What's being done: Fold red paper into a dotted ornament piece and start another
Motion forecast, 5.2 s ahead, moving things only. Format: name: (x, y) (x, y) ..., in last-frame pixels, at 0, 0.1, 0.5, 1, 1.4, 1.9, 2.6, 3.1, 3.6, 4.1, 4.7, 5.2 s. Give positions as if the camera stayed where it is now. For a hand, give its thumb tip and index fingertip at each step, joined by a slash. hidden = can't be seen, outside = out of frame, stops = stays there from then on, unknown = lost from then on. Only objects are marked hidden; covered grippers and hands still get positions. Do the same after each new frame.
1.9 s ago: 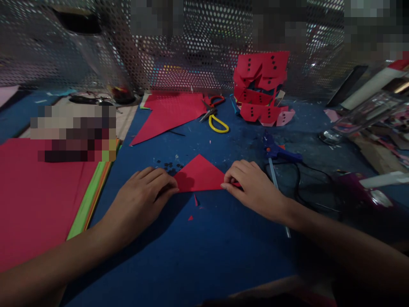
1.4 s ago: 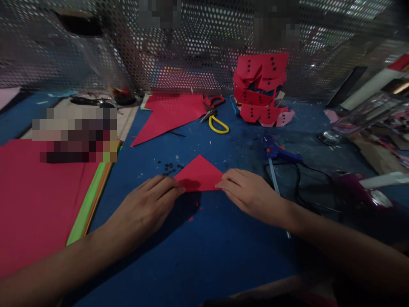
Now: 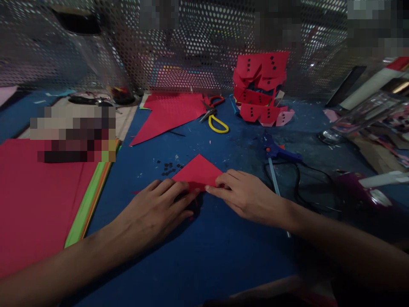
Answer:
left hand: (191, 209)/(200, 194) (192, 210)/(200, 194) (193, 212)/(201, 194) (185, 203)/(197, 196) (187, 198)/(198, 193) (195, 191)/(202, 191) (187, 195)/(188, 201) unknown
right hand: (222, 195)/(207, 189) (223, 195)/(207, 189) (224, 196)/(207, 190) (218, 191)/(215, 191) (217, 190)/(213, 189) (215, 186)/(210, 187) (221, 186)/(220, 189) (232, 185)/(229, 188) (241, 184)/(237, 186) (248, 183)/(246, 185) (254, 182)/(252, 183) (254, 180)/(252, 182)

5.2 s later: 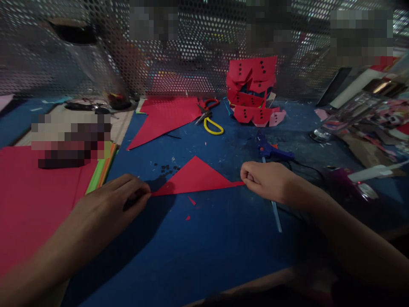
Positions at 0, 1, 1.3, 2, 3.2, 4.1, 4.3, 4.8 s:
folded red paper triangle: (196, 177) (194, 175) (193, 175) (197, 176) (198, 150) (208, 176) (210, 187) (210, 180)
left hand: (148, 192)/(147, 193) (188, 204)/(196, 198) (190, 203)/(196, 197) (185, 200)/(194, 192) (207, 172)/(205, 174) (198, 169)/(193, 179) (202, 176)/(197, 186) (201, 172)/(196, 183)
right hand: (249, 179)/(247, 181) (207, 185)/(208, 186) (204, 186)/(206, 186) (212, 178)/(209, 168) (208, 168)/(213, 144) (216, 153)/(215, 150) (210, 160)/(212, 163) (215, 152)/(223, 166)

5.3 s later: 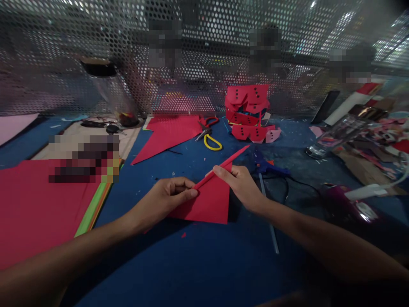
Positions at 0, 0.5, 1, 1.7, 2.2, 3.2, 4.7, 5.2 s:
folded red paper triangle: (208, 199) (197, 183) (196, 198) (196, 210) (198, 212) (198, 211) (199, 211) (200, 204)
left hand: (201, 190)/(198, 195) (192, 177)/(187, 179) (195, 189)/(192, 190) (200, 203)/(200, 206) (201, 205)/(202, 208) (196, 206)/(198, 210) (186, 211)/(196, 210) (189, 213)/(193, 215)
right hand: (214, 167)/(214, 183) (228, 160)/(227, 148) (212, 214)/(206, 210) (205, 212)/(211, 208) (204, 212)/(212, 206) (203, 210)/(207, 201) (207, 252)/(205, 222) (206, 213)/(213, 212)

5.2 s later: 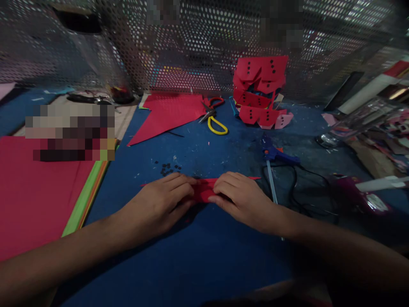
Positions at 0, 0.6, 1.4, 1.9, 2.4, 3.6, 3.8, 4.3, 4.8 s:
left hand: (192, 199)/(195, 200) (193, 213)/(203, 199) (192, 211)/(203, 202) (195, 213)/(206, 199) (193, 211)/(204, 200) (195, 215)/(202, 206) (198, 222)/(207, 203) (199, 225)/(203, 205) (195, 223)/(197, 206)
right hand: (210, 199)/(216, 198) (214, 200)/(213, 195) (218, 201)/(210, 199) (224, 179)/(221, 179) (219, 207)/(208, 204) (219, 207)/(214, 206) (220, 208)/(216, 207) (225, 205)/(222, 207) (225, 204)/(224, 208)

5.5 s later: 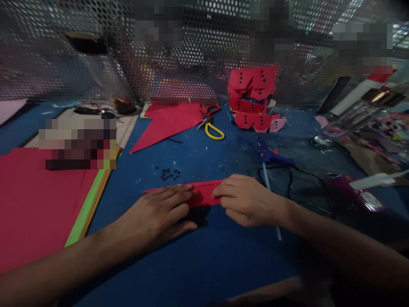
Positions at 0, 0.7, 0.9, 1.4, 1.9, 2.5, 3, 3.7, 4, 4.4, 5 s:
folded red paper triangle: (203, 194) (204, 194) (204, 195) (199, 203) (195, 183) (199, 191) (196, 191) (198, 192) (198, 192) (199, 192) (196, 190)
scissors with red and yellow handles: (208, 120) (208, 120) (208, 120) (208, 120) (208, 120) (208, 120) (208, 120) (208, 120) (207, 120) (207, 114) (227, 115)
left hand: (194, 223)/(187, 214) (188, 203)/(195, 200) (190, 199)/(199, 186) (190, 202)/(188, 206) (193, 187)/(186, 189) (198, 194)/(191, 201) (196, 194)/(187, 201) (196, 194)/(186, 202) (197, 197)/(186, 202) (197, 196)/(188, 201) (195, 194)/(185, 199)
right hand: (224, 205)/(224, 210) (221, 183)/(213, 183) (220, 183)/(211, 184) (222, 187)/(212, 185) (207, 190)/(211, 190) (209, 190)/(211, 195) (221, 134)/(219, 131) (211, 123)/(212, 115) (207, 121)/(208, 113) (210, 112)/(212, 103) unknown

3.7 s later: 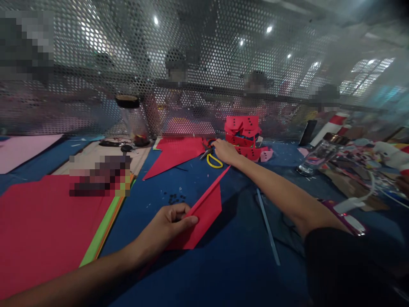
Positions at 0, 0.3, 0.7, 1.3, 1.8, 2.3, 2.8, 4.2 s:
folded red paper triangle: (203, 215) (203, 215) (204, 216) (202, 214) (194, 203) (183, 186) (180, 183) (186, 191)
scissors with red and yellow handles: (210, 152) (208, 152) (209, 148) (225, 151) (257, 159) (233, 190) (232, 200) (228, 216)
left hand: (202, 217)/(192, 226) (203, 219)/(191, 226) (202, 219)/(193, 225) (201, 216)/(191, 223) (195, 206)/(185, 213) (185, 190)/(174, 200) (183, 187)/(176, 192) (187, 196)/(175, 188)
right hand: (212, 154)/(212, 147) (208, 152)/(209, 145) (211, 145)/(213, 138) unknown

